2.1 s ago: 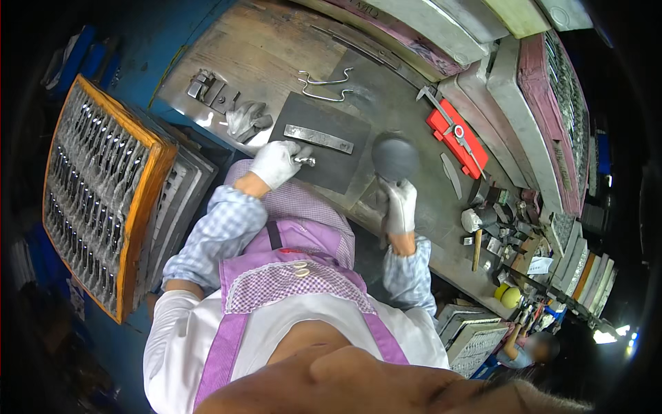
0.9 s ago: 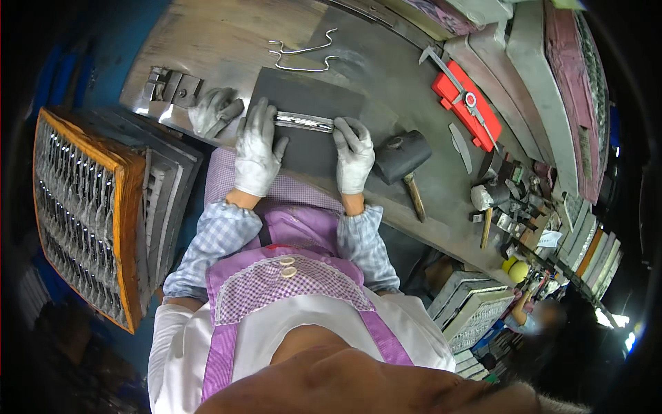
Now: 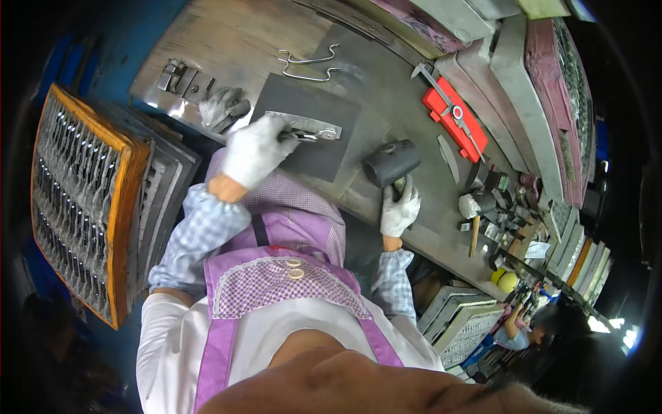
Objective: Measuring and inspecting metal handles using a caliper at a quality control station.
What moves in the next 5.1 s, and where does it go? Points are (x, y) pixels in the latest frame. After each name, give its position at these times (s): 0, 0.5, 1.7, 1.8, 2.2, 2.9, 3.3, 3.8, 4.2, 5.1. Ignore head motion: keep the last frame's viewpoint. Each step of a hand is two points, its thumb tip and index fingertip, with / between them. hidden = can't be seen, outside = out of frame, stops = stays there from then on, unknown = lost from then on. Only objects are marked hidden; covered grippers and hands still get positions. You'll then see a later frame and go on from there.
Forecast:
black rubber mallet: (394, 170) (389, 189) (414, 167) stops
dial caliper: (454, 111) (454, 111) (454, 111) (454, 111) (454, 111) (447, 117) (333, 187) (320, 191) (329, 184) (459, 111)
chrome metal handle: (299, 135) (293, 147) (303, 128) (304, 127) (315, 127) (284, 160) (297, 164) (281, 163) (290, 158) (239, 49)
chrome metal handle: (310, 60) (310, 60) (310, 60) (310, 60) (310, 60) (310, 60) (310, 60) (310, 60) (310, 60) (297, 42)
left hand: (298, 138)/(285, 131) (291, 147)/(282, 150) (280, 142)/(274, 112) (279, 142)/(273, 112) (301, 136)/(301, 108) (283, 154)/(286, 151) (294, 154)/(315, 161) (278, 153)/(298, 159) (290, 151)/(303, 157) (293, 54)/(283, 52)
right hand: (393, 181)/(411, 174) (386, 186)/(387, 171) (332, 140)/(335, 129) (331, 141)/(335, 129) (335, 144)/(344, 126) (441, 128)/(452, 118) (353, 205)/(353, 174) (340, 207)/(339, 180) (347, 200)/(349, 173) (401, 187)/(424, 180)

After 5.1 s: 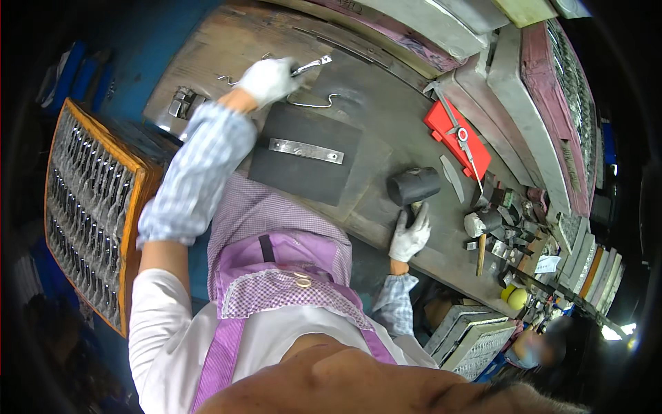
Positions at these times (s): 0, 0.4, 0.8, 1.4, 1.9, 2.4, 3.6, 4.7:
black rubber mallet: (414, 191) (394, 206) (407, 190) stops
dial caliper: (459, 132) (459, 132) (459, 132) (459, 132) (459, 132) (459, 132) (337, 208) (331, 209)
chrome metal handle: (300, 70) (292, 172) (312, 191) (302, 150) (307, 153) (312, 153) (304, 185) (294, 183)
left hand: (297, 82)/(288, 80) (293, 170)/(283, 173) (304, 184)/(293, 186) (285, 168)/(280, 138) (288, 168)/(280, 139) (307, 165)/(309, 141) (300, 178)/(319, 178) (291, 173)/(311, 175)
right hand: (405, 209)/(427, 202) (358, 212)/(364, 196) (336, 201)/(339, 179) (328, 160)/(328, 149) (335, 165)/(338, 155) (421, 182)/(427, 172) (355, 225)/(355, 196) (346, 225)/(347, 198)

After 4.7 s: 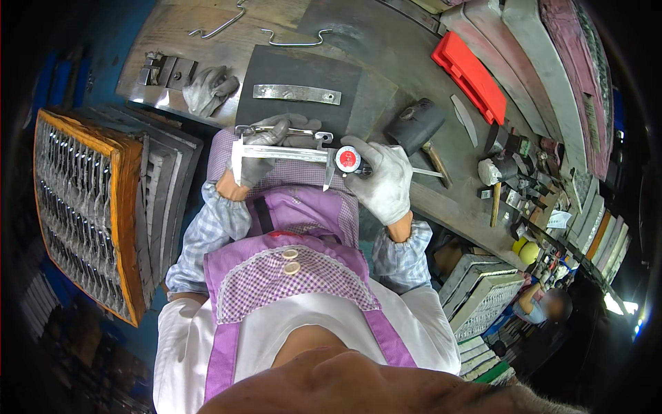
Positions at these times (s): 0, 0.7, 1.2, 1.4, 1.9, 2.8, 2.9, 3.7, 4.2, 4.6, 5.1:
black rubber mallet: (418, 132) (418, 132) (418, 132) (418, 132) (401, 157) (422, 130) (422, 130) (422, 130) (422, 130) (416, 121) (417, 133)
dial caliper: (331, 156) (333, 154) (481, 83) stops
chrome metal handle: (286, 130) (288, 129) (291, 119) (259, 137) (288, 122) (283, 91) (296, 93) (280, 56) (231, 35) stops
chrome metal handle: (295, 45) (295, 45) (295, 45) (295, 45) (295, 45) (295, 45) (295, 45) (295, 45) (297, 30) (230, 101) (300, 126)
left hand: (281, 119)/(306, 120) (285, 119)/(306, 120) (296, 128)/(289, 130) (268, 144)/(261, 150) (291, 118)/(284, 120) (271, 110)/(266, 83) (279, 116)/(269, 84) (287, 66)/(278, 56) (282, 37)/(284, 27) (248, 94)/(251, 84) (294, 127)/(290, 124)
right hand: (351, 173)/(350, 143) (353, 170)/(352, 140) (483, 97)/(494, 85) (452, 131)/(465, 116) (371, 167)/(377, 143) (315, 100)/(313, 89) (330, 99)/(329, 87) (361, 109)/(369, 92) (415, 144)/(433, 138) (408, 141)/(416, 136) (419, 146)/(430, 137)

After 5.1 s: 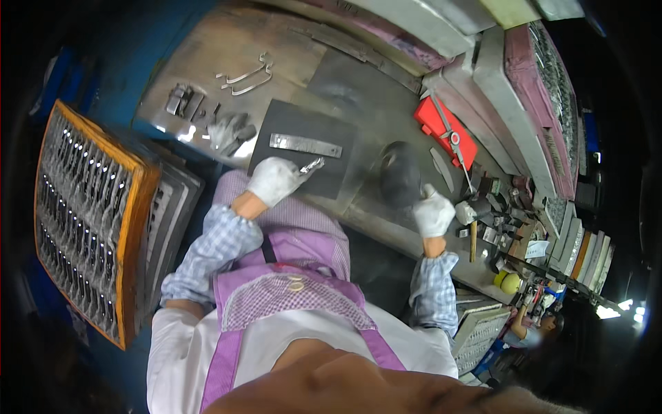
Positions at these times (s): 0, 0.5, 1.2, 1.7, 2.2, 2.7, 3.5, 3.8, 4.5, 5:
black rubber mallet: (402, 178) (405, 175) (405, 175) (405, 175) (375, 152) (403, 163) (405, 178) stops
dial caliper: (452, 136) (452, 136) (452, 136) (452, 136) (452, 136) (452, 136) (454, 132) (446, 131) (342, 199) (333, 197)
chrome metal handle: (304, 170) (287, 138) (308, 139) (312, 141) (309, 142) (310, 140) (317, 139) (296, 163) (308, 172) (301, 168)
left hand: (299, 171)/(295, 168) (273, 145)/(274, 125) (289, 156)/(282, 124) (290, 156)/(284, 125) (291, 155)/(283, 125) (290, 154)/(284, 125) (300, 145)/(300, 127) (292, 148)/(298, 159) (306, 166)/(321, 167) (295, 163)/(312, 164)
right hand: (404, 188)/(413, 180) (314, 148)/(314, 138) (338, 155)/(341, 145) (355, 162)/(360, 151) (364, 169)/(363, 170) (386, 173)/(393, 159) (436, 138)/(448, 128) (442, 145)/(457, 138) (357, 211)/(358, 188) (350, 210)/(351, 187)

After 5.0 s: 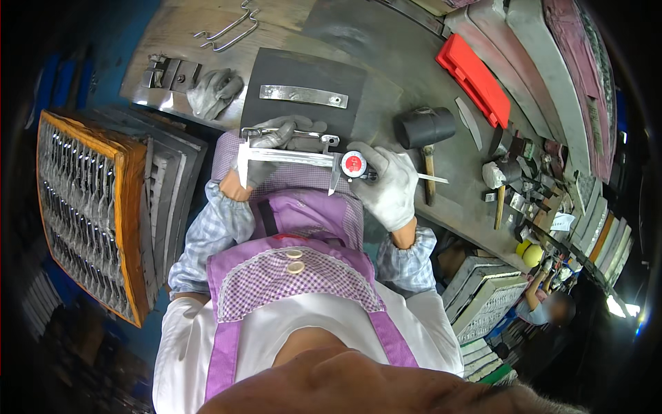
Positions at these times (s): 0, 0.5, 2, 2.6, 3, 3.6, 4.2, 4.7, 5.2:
dial caliper: (336, 161) (470, 77) hidden hidden hidden hidden (481, 89) stops
chrome metal handle: (229, 27) (229, 27) (49, 114) hidden hidden hidden hidden hidden hidden
chrome metal handle: (238, 37) (238, 37) (61, 100) hidden hidden hidden hidden hidden hidden
chrome metal handle: (292, 132) (245, 94) (61, 109) hidden hidden hidden hidden hidden hidden
bunch of chrome metal handles: hidden hidden hidden hidden hidden hidden hidden (126, 116) (291, 15)
left hand: (288, 124)/(310, 123) (251, 71)/(242, 64) (60, 110)/(63, 108) (56, 137)/(53, 134) (48, 131)/(43, 126) (61, 207)/(55, 200) (130, 253)/(112, 234) (121, 142)/(112, 139) (302, 30)/(287, 18)
right hand: (358, 177)/(357, 150) (467, 89)/(474, 80) (270, 122)/(256, 119) (266, 128)/(249, 121) unknown

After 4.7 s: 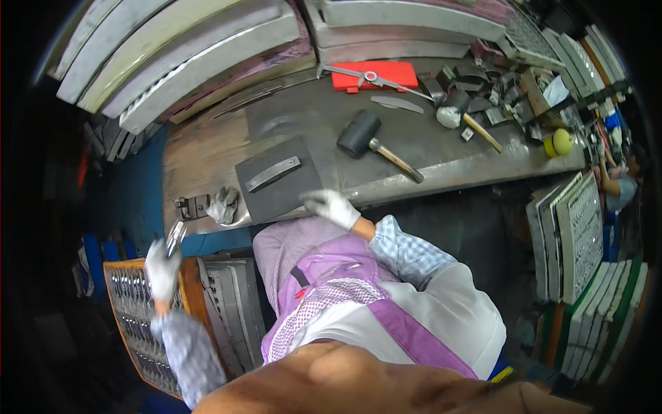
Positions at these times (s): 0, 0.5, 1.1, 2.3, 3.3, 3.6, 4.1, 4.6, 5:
black rubber mallet: (367, 140) (367, 140) (367, 140) (367, 140) (367, 140) (370, 140) (346, 156) (307, 155) (334, 142)
bunch of chrome metal handles: (174, 238) (243, 136) (251, 143) stops
chrome metal handle: hidden hidden hidden hidden (229, 168) (232, 186) (246, 201) (266, 201) (270, 195)
left hand: (175, 253)/(168, 254) (254, 141)/(242, 140) (333, 141)/(345, 135) (244, 150)/(237, 146) (229, 180)/(227, 178) (234, 191)/(230, 185) (247, 206)/(240, 199) (264, 201)/(263, 198) (279, 196)/(275, 204)
right hand: (314, 202)/(306, 195) (352, 168)/(338, 172) (462, 139)/(456, 127) (374, 166)/(388, 146) (466, 137)/(468, 127) (377, 166)/(386, 152) (342, 172)/(351, 174) (308, 183)/(318, 177) (359, 159)/(361, 153)

